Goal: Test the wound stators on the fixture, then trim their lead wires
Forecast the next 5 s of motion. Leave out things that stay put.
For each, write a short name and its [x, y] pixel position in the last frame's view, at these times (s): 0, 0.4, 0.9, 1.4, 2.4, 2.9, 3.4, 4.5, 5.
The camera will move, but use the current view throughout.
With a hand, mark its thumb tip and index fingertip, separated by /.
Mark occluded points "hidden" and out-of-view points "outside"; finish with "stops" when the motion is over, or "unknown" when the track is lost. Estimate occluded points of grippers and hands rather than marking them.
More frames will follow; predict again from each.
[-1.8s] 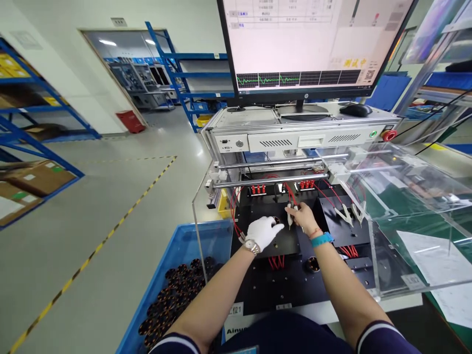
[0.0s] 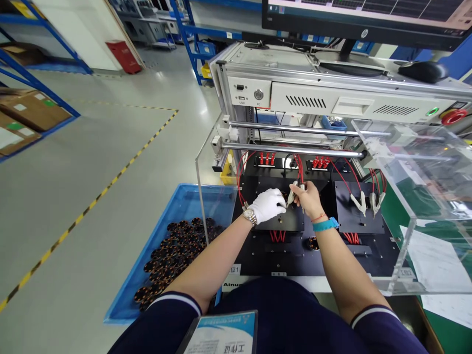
white test clip with red lead: [245, 206] [245, 206] [245, 206] [245, 206] [244, 204] [262, 192] hidden [263, 194] [261, 200]
white test clip with red lead: [302, 190] [300, 192] [301, 191] [298, 199] stops
left hand: [285, 210]/[285, 208] [285, 210]/[284, 208] [284, 209]/[284, 209] [283, 209]/[284, 209] [253, 199]/[251, 198] [263, 176]/[252, 176] unknown
right hand: [290, 185]/[298, 187] [288, 187]/[297, 188] [291, 183]/[297, 187] [305, 178]/[305, 188] [307, 184]/[315, 186] [309, 189]/[315, 188] [311, 191]/[318, 188] unknown

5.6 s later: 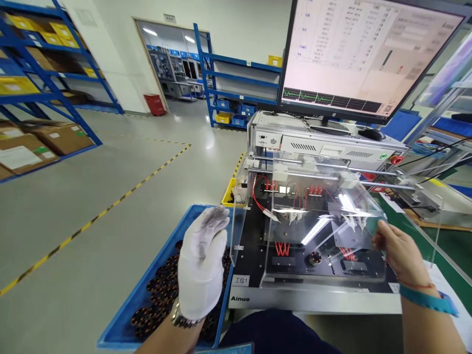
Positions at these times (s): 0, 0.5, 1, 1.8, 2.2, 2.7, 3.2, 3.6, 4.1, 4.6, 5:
copper-wound stator: [315, 258] [315, 258] [315, 258] [315, 258] [315, 258] [315, 258] [314, 255] [346, 231] [351, 220] stops
copper-wound stator: hidden hidden hidden hidden [357, 219] [369, 276] [364, 275] stops
clear acrylic safety cover: [324, 216] [289, 218] [291, 210] stops
white test clip with red lead: [346, 220] [346, 220] [346, 220] hidden hidden [327, 240] [327, 240] hidden hidden hidden hidden
white test clip with red lead: [357, 220] [357, 220] [357, 220] [362, 219] [372, 209] [377, 211] [380, 211] [386, 209] [395, 208] [397, 210] [402, 210]
white test clip with red lead: [362, 218] [362, 218] [363, 221] [361, 217] [369, 207] [368, 209] [368, 209] [368, 209] [370, 208] [366, 211] [369, 213]
left hand: [224, 232]/[213, 210] [297, 263]/[285, 238] [372, 232]/[349, 217] unknown
right hand: [377, 222]/[377, 233] [353, 223]/[347, 234] [364, 213]/[365, 216] [356, 218]/[358, 214] [364, 205]/[363, 204] [363, 206]/[362, 206] [363, 207]/[362, 206] [364, 206]/[364, 204] [367, 206]/[364, 205] [362, 211]/[363, 207] [363, 209]/[363, 210]

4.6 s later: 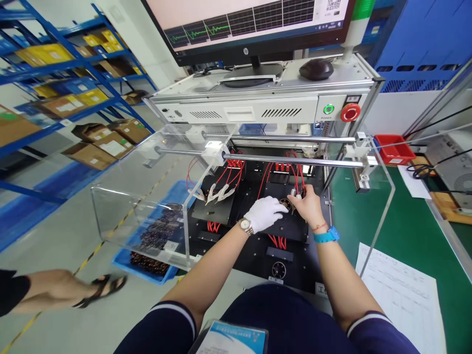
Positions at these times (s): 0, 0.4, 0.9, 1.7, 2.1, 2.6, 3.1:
white test clip with red lead: hidden hidden hidden hidden [258, 203] [255, 209] [267, 209]
white test clip with red lead: [293, 200] [291, 201] [288, 201] [286, 207] stops
white test clip with red lead: [299, 196] [303, 199] [300, 201] [298, 208] stops
left hand: [282, 215]/[285, 212] [286, 216]/[285, 216] [286, 215]/[285, 215] [285, 214]/[284, 216] [262, 212]/[265, 199] [261, 206]/[256, 205] [269, 200]/[264, 204]
right hand: [291, 196]/[301, 190] [291, 193]/[300, 194] [288, 194]/[298, 195] [298, 190]/[305, 196] [300, 190]/[310, 197] [309, 186]/[324, 184] [310, 187]/[323, 183]

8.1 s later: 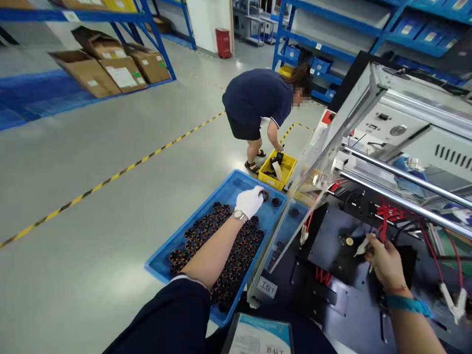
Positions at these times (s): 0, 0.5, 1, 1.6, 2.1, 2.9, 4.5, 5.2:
copper-wound stator: hidden hidden [269, 204] [362, 250] [351, 244] [349, 242] hidden hidden
white test clip with red lead: hidden [362, 247] [361, 251] [368, 257] [370, 250] [375, 238] hidden [362, 251]
white test clip with red lead: hidden hidden hidden hidden hidden [387, 237] hidden [374, 251]
left hand: [261, 195]/[261, 191] [274, 212]/[272, 209] [275, 201]/[273, 205] [364, 269]/[362, 259] [345, 244]/[356, 239] [355, 250]/[343, 232] [357, 262]/[353, 258] [356, 260]/[352, 258]

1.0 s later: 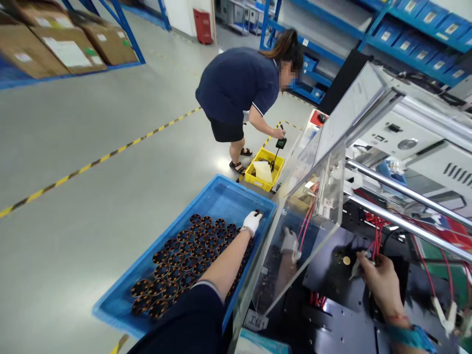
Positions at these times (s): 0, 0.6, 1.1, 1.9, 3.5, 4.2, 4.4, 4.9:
copper-wound stator: [257, 213] [366, 280] [348, 263] [345, 260] hidden hidden hidden [343, 259]
white test clip with red lead: [357, 267] [356, 266] [358, 260] [362, 250] hidden [350, 263] stops
white test clip with red lead: hidden hidden hidden [380, 252] hidden [368, 268] [367, 267] [358, 266]
left hand: [263, 211]/[261, 214] [371, 309]/[368, 294] [344, 267]/[354, 258] [354, 272]/[339, 248] [357, 286]/[352, 280] [355, 283]/[351, 280] [355, 284]/[352, 282] [309, 257]/[303, 249]
right hand: [357, 253]/[365, 256] [367, 266]/[372, 266] unknown

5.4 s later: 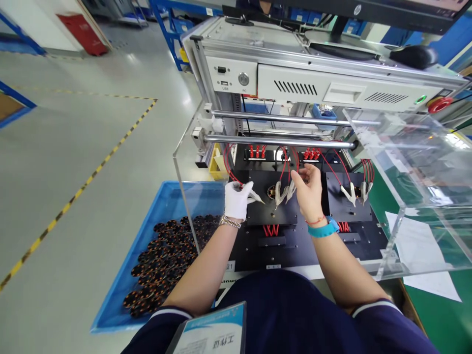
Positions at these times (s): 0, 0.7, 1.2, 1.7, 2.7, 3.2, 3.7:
clear acrylic safety cover: [420, 187] [420, 187] [420, 187] [384, 220] [327, 271] [303, 235] [303, 235]
white test clip with red lead: [369, 189] [369, 189] [369, 189] [369, 189] [369, 189] [367, 193] [351, 187]
left hand: [253, 183]/[243, 183] [252, 182]/[243, 185] [251, 183]/[244, 184] [245, 204]/[235, 198] [373, 231]/[348, 203] [445, 218]/[456, 192] [360, 184]/[343, 170]
right hand: [294, 173]/[304, 166] [293, 173]/[303, 166] [300, 181]/[311, 169] unknown

